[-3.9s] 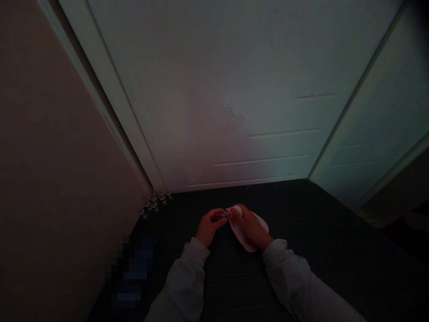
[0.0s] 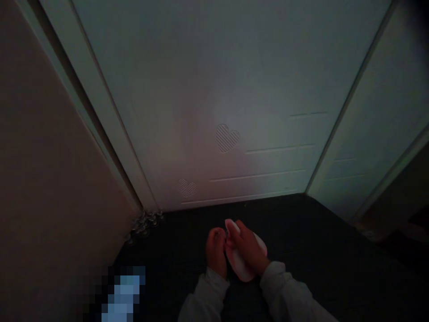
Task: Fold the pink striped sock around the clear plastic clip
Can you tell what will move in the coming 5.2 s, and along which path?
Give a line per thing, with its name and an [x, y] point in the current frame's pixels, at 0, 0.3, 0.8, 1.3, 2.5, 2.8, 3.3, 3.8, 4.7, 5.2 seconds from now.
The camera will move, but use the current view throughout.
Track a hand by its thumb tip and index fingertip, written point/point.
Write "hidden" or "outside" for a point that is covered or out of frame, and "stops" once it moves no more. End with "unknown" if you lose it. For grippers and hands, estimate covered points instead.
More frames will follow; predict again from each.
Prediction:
clear plastic clip: [224, 235] [222, 235] [224, 230] [224, 229] [228, 232] [227, 228] [221, 228] stops
left hand: [223, 231]/[225, 233] [224, 231]/[225, 234] [223, 230]/[222, 228] [220, 226]/[223, 228] [225, 229]/[226, 231] [226, 230]/[225, 226] [218, 223]/[217, 223] [224, 227]/[218, 225] [221, 228]/[220, 225] [219, 227]/[219, 225]
right hand: [231, 225]/[231, 233] [231, 225]/[230, 235] [231, 226]/[229, 229] [231, 225]/[230, 226] [234, 224]/[230, 230] [234, 224]/[228, 226] [235, 224]/[227, 223] [238, 220]/[234, 230] [233, 227]/[232, 227] [241, 223]/[241, 224]

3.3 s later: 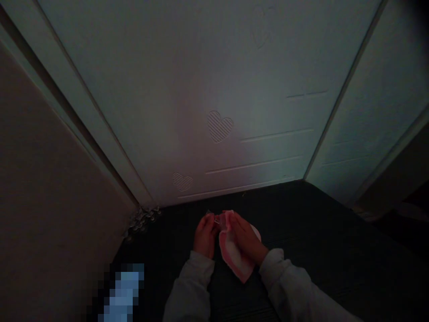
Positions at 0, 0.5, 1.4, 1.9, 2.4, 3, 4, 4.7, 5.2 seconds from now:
pink striped sock: [235, 248] [236, 245] [234, 245] [239, 245] [233, 251] [240, 242] [232, 235] stops
left hand: [214, 216]/[213, 215] [219, 219]/[214, 217] [218, 220]/[217, 217] [216, 219]/[216, 217] [220, 225]/[219, 216] [220, 222]/[219, 216] [224, 225]/[222, 218] stops
right hand: [231, 215]/[223, 215] [234, 211]/[231, 221] [230, 218]/[228, 218] [238, 213]/[237, 214] [226, 223]/[228, 218] [239, 219]/[237, 213] [231, 219]/[228, 227] [231, 220]/[227, 228] [233, 223]/[227, 227]

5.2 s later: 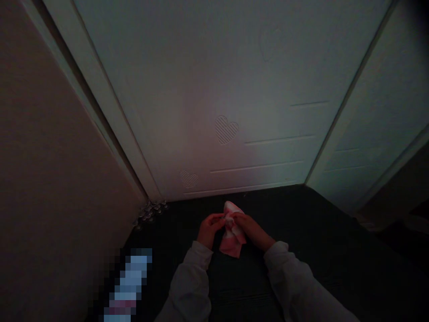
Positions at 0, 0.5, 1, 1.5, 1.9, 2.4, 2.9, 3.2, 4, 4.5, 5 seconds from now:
pink striped sock: [232, 231] [232, 230] [234, 233] [235, 235] [232, 234] [234, 240] [233, 236] [234, 238] [234, 237] [234, 237] [232, 234]
left hand: [225, 221]/[224, 216] [225, 219]/[224, 216] [227, 223]/[226, 217] [214, 210]/[222, 213] [217, 211]/[221, 213] [214, 209]/[221, 214] [216, 211]/[220, 214] [214, 210]/[219, 214] [215, 213]/[216, 213] stops
right hand: [234, 219]/[228, 223] [233, 220]/[228, 222] [232, 220]/[230, 214] [229, 221]/[228, 216] [228, 223]/[224, 215] [226, 224]/[225, 217] [230, 220]/[225, 217] [227, 222]/[225, 217] [229, 221]/[228, 220] stops

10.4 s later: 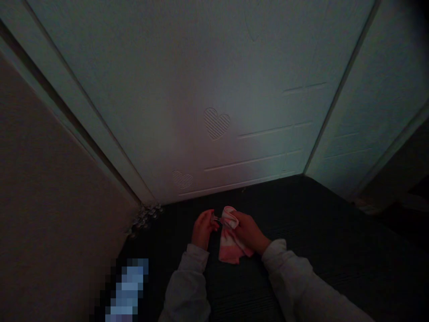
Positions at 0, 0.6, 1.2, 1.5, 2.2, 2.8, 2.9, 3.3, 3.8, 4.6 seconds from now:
pink striped sock: [231, 237] [231, 237] [234, 242] [238, 245] [234, 241] stops
right hand: [227, 221]/[226, 225] [227, 222]/[222, 216] [226, 221]/[223, 224] [226, 222]/[228, 231] [228, 222]/[224, 220] [230, 220]/[224, 219] [229, 220]/[225, 220] [228, 219]/[229, 223] stops

